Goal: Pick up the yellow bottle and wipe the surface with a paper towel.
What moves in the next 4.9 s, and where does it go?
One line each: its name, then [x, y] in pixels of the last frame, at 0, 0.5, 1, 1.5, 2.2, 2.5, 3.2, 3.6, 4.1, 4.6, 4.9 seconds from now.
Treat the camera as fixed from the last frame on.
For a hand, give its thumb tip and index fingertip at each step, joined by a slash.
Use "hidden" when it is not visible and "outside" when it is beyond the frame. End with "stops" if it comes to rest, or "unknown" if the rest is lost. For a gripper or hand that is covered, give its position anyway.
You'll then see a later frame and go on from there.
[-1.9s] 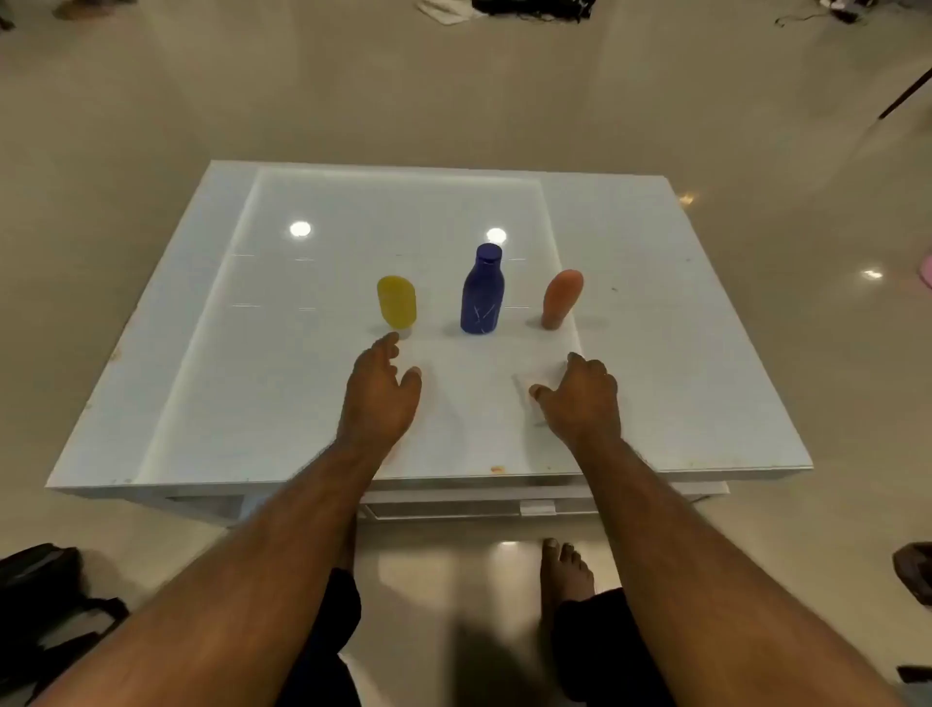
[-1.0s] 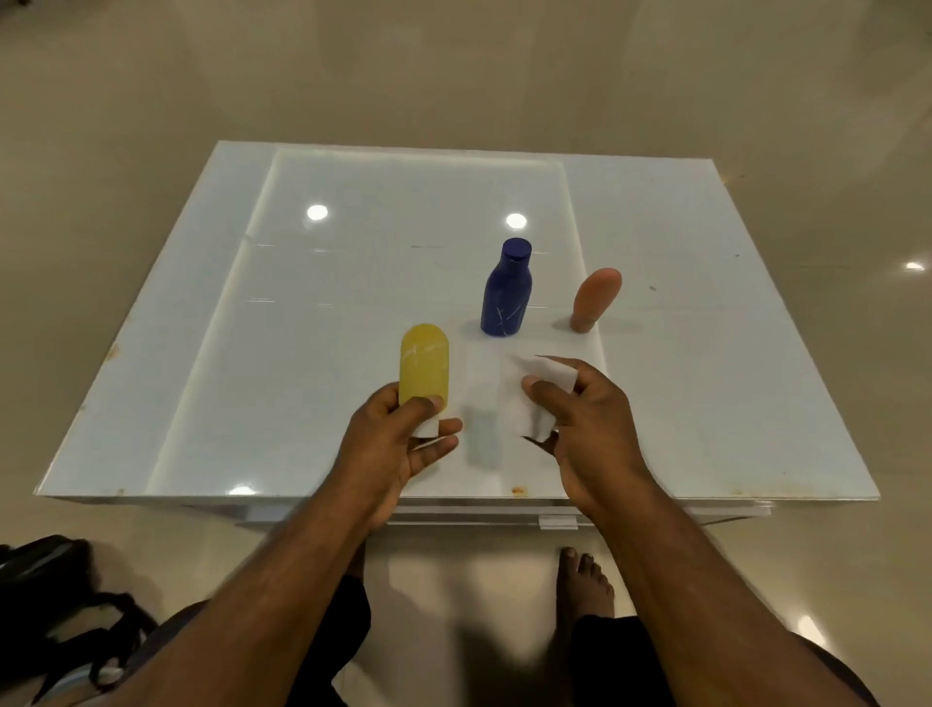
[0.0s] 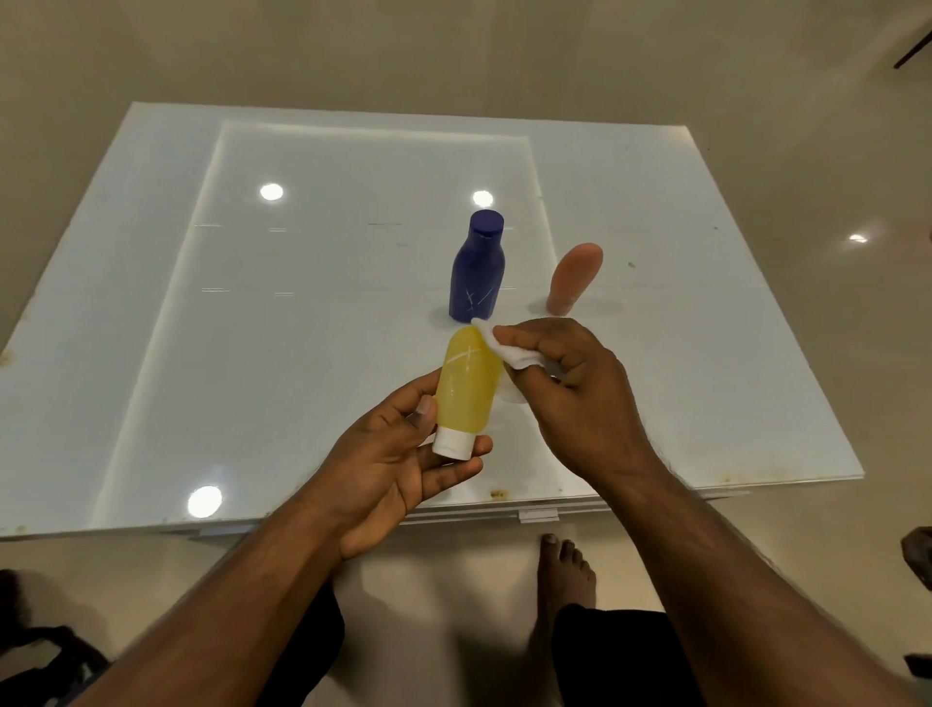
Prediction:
yellow bottle with white cap: [466, 391] [468, 395] [465, 405] [474, 404] [461, 389] [459, 386] [444, 363] [438, 363] [465, 387] [471, 412] [471, 412]
white paper towel: [508, 348] [488, 361] [461, 377] [487, 367] [472, 367] [475, 364] [436, 395] [431, 396] [472, 363] [468, 364] [478, 355]
left hand: [435, 403]/[461, 376] [441, 410]/[463, 377] [445, 416]/[461, 381] [444, 414]/[462, 382] [435, 400]/[452, 370] [434, 398]/[453, 370] [422, 392]/[435, 361] [423, 392]/[435, 360] [439, 404]/[456, 370] [451, 422]/[466, 381] [447, 420]/[464, 381]
right hand: [506, 353]/[497, 328] [498, 357]/[496, 335] [472, 396]/[465, 361] [489, 379]/[485, 351] [477, 386]/[464, 363] [486, 373]/[475, 352] [455, 408]/[445, 377] [463, 401]/[454, 377] [488, 380]/[478, 355] [493, 375]/[489, 347] [492, 374]/[488, 347]

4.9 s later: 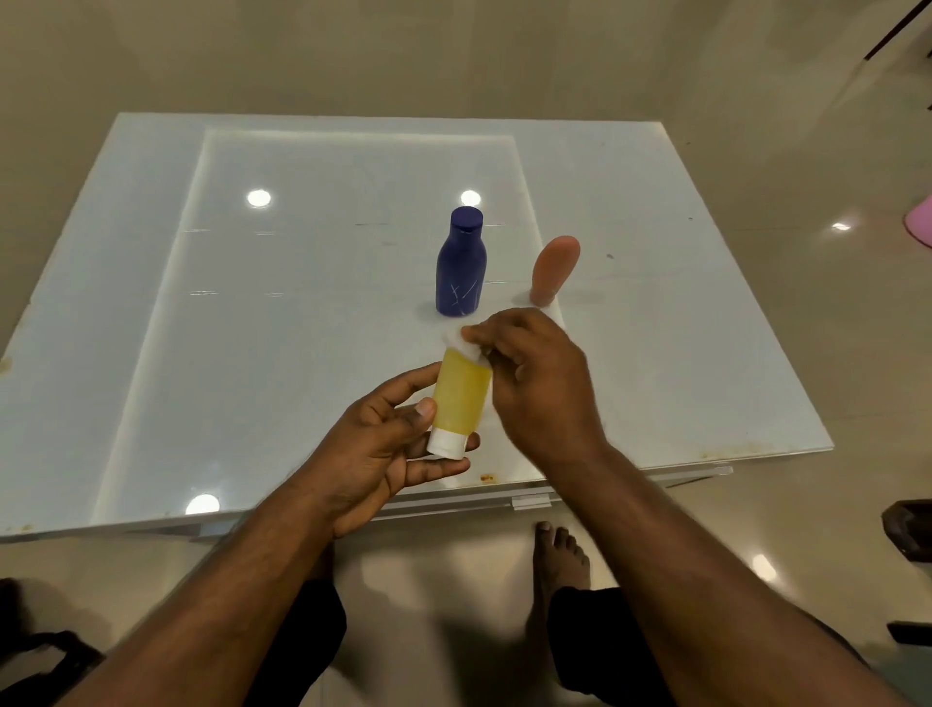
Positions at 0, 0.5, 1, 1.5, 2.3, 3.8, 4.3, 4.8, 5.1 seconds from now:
yellow bottle with white cap: [459, 398] [429, 372] [436, 368] [456, 385] [462, 398] [442, 406] [427, 403] [414, 376] [416, 383]
white paper towel: [463, 344] [432, 363] [457, 353] [470, 345] [478, 345] [459, 363] [436, 377] [403, 413] [421, 403]
left hand: [435, 406]/[451, 370] [408, 381]/[424, 343] [409, 382]/[433, 356] [429, 396]/[443, 363] [448, 423]/[455, 376] [460, 444]/[461, 377] [417, 378]/[454, 372] [396, 373]/[434, 361] [395, 376]/[432, 360]
right hand: [477, 361]/[473, 336] [462, 367]/[451, 346] [473, 351]/[465, 337] [483, 354]/[473, 335] [488, 354]/[478, 330] [476, 370]/[468, 348] [445, 403]/[433, 376] [415, 429]/[406, 410] [430, 409]/[418, 394]

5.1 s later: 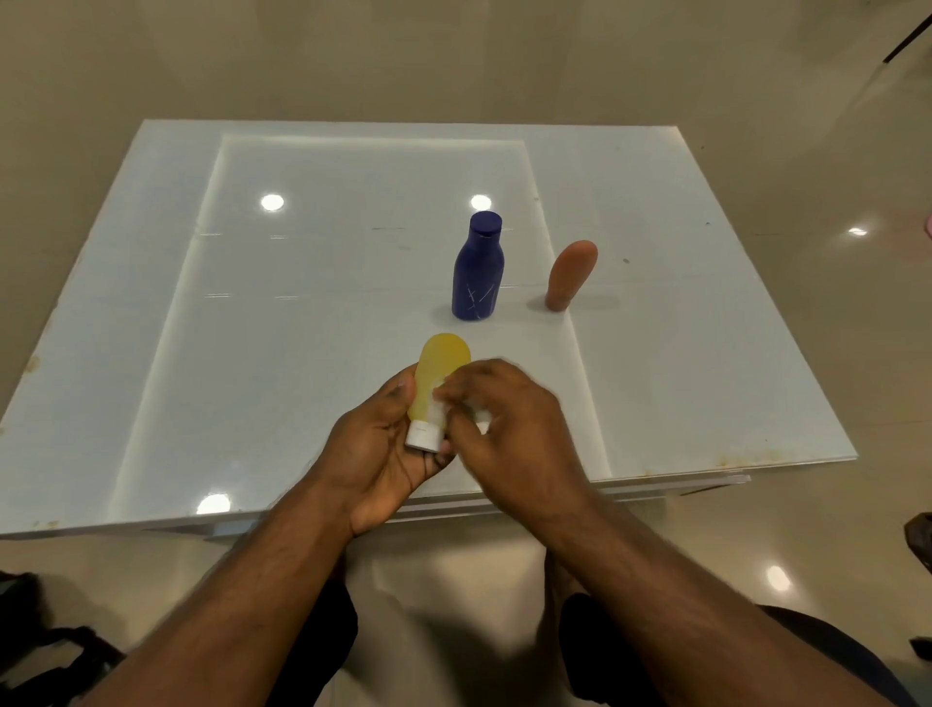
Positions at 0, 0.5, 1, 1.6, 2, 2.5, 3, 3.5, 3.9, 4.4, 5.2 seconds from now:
yellow bottle with white cap: [434, 386] [418, 380] [428, 411] [438, 407] [417, 399] [428, 403] [410, 387] [410, 390] [435, 406] [443, 419] [440, 429]
white paper towel: [440, 407] [439, 397] [429, 404] [470, 371] [432, 400] [440, 405] [404, 424] [435, 414] [452, 383] [476, 378] [456, 385]
left hand: [413, 379]/[450, 364] [403, 362]/[445, 385] [416, 365]/[465, 387] [412, 365]/[457, 383] [402, 361]/[443, 380] [411, 369]/[451, 381] [387, 361]/[434, 375] [382, 362]/[430, 369] [417, 375]/[441, 355] [436, 381]/[471, 391] [433, 373]/[451, 385]
right hand: [449, 413]/[437, 398] [454, 395]/[447, 383] [446, 403]/[435, 391] [479, 382]/[465, 368] [456, 404]/[442, 387] [455, 405]/[441, 388] [429, 429]/[418, 412] [445, 412]/[436, 398] [463, 384]/[456, 372] [484, 370]/[477, 356] [468, 378]/[459, 358]

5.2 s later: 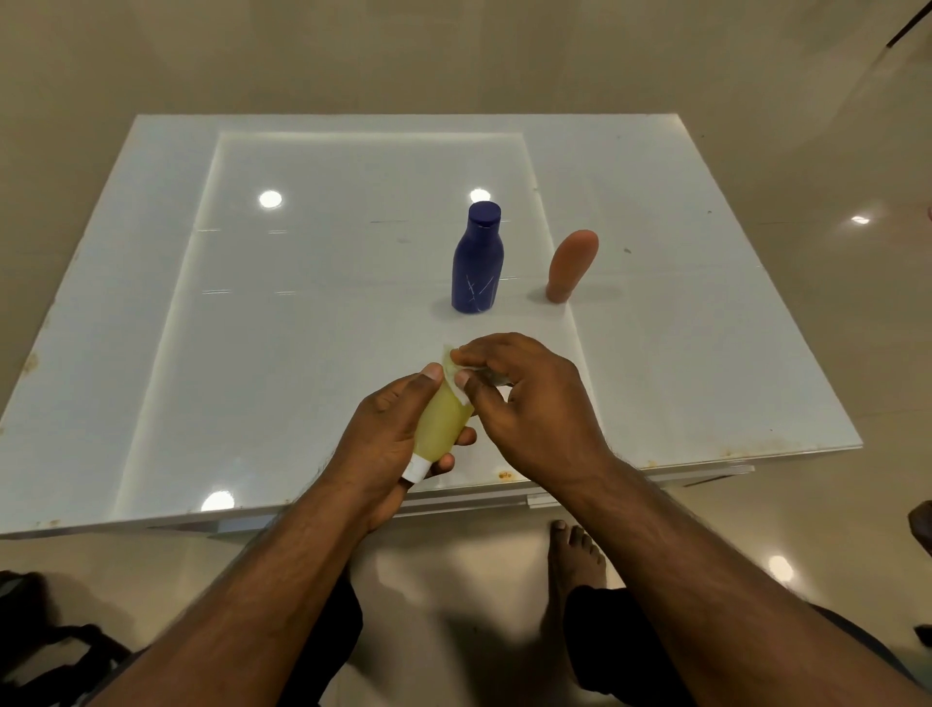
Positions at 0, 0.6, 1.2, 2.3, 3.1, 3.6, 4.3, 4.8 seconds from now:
yellow bottle with white cap: [441, 423] [427, 402] [409, 399] [418, 397] [402, 388] [409, 390] [408, 394] [413, 408]
white paper towel: [457, 378] [478, 353] [428, 393] [452, 372] [411, 421] [443, 379] [472, 370] [472, 374]
left hand: [433, 366]/[452, 378] [411, 351]/[444, 362] [399, 353]/[422, 361] [401, 352]/[423, 369] [374, 353]/[395, 355] [433, 380]/[428, 355] [439, 394]/[435, 358] [438, 403]/[446, 368]
right hand: [468, 371]/[460, 350] [477, 353]/[481, 324] [447, 399]/[438, 377] [460, 368]/[465, 356] [426, 431]/[412, 414] [455, 373]/[458, 371] [505, 332]/[515, 296] [511, 334]/[516, 322]

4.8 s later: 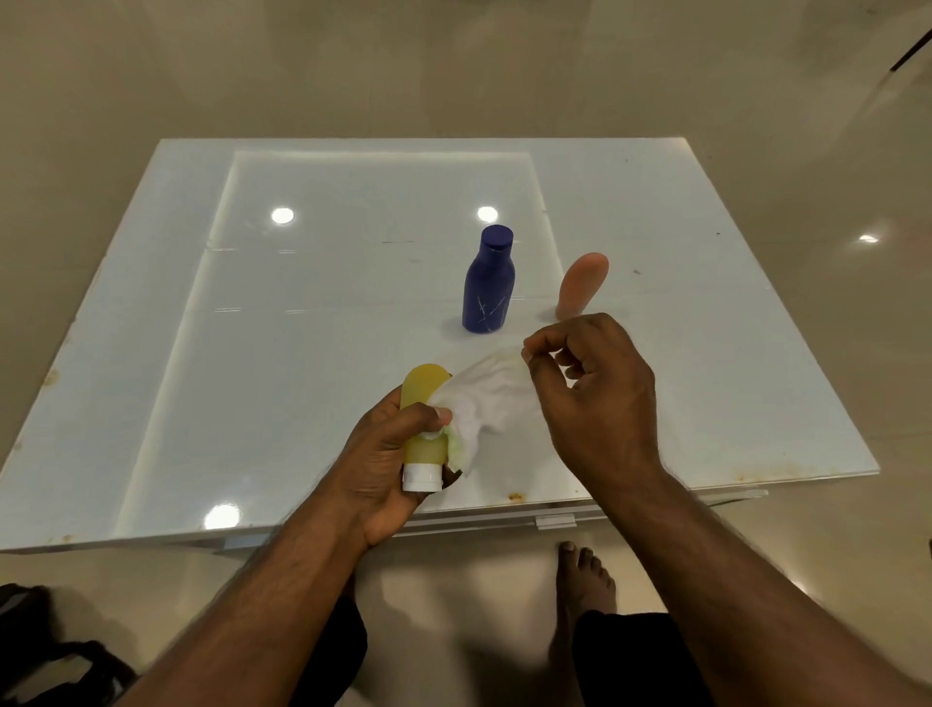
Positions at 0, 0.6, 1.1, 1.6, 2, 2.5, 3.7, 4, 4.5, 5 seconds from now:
white paper towel: [484, 395] [482, 417] [496, 429] [502, 419] [523, 377] [413, 435] [453, 413] [429, 430] [421, 437] [425, 413]
left hand: [449, 424]/[457, 389] [457, 408]/[460, 390] [454, 410]/[448, 390] [459, 413]/[457, 392] [427, 378]/[441, 384] [401, 380]/[435, 401] [401, 378]/[447, 388] [398, 383]/[428, 377] [395, 373]/[439, 383] [394, 373]/[445, 372]
right hand: [523, 357]/[528, 345] [492, 395]/[482, 380] [488, 399]/[473, 361] [496, 380]/[504, 344] [513, 362]/[513, 348] [417, 457]/[409, 417] [455, 424]/[444, 395] [446, 438]/[433, 408] [436, 454]/[418, 425] [443, 440]/[431, 414]

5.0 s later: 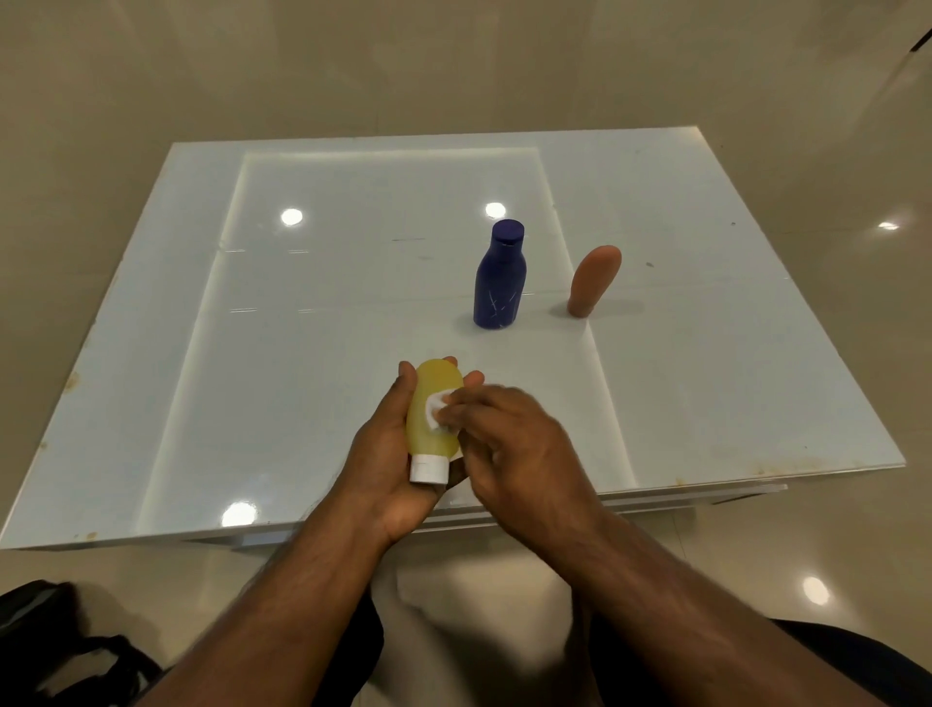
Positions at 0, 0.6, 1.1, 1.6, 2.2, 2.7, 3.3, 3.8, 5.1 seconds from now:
yellow bottle with white cap: [431, 418] [430, 416] [446, 437] [455, 442] [405, 413] [407, 412] [399, 410] [416, 412] [391, 308]
white paper towel: [438, 410] [430, 427] [452, 405] [468, 398] [409, 449] [427, 441] [435, 440] [423, 444] [517, 405]
left hand: [407, 370]/[457, 368] [399, 372]/[448, 369] [407, 373]/[472, 382] [428, 376]/[478, 392] [397, 363]/[432, 367] [391, 362]/[427, 365] [393, 362]/[406, 364] [404, 369]/[432, 367] [383, 306]/[393, 283]
right hand: [457, 436]/[444, 410] [446, 462]/[437, 429] [460, 451]/[463, 404] [464, 432]/[465, 402] [434, 452]/[416, 433] [439, 459]/[423, 436] [441, 442]/[425, 432] [438, 445]/[423, 431] [517, 398]/[506, 390]

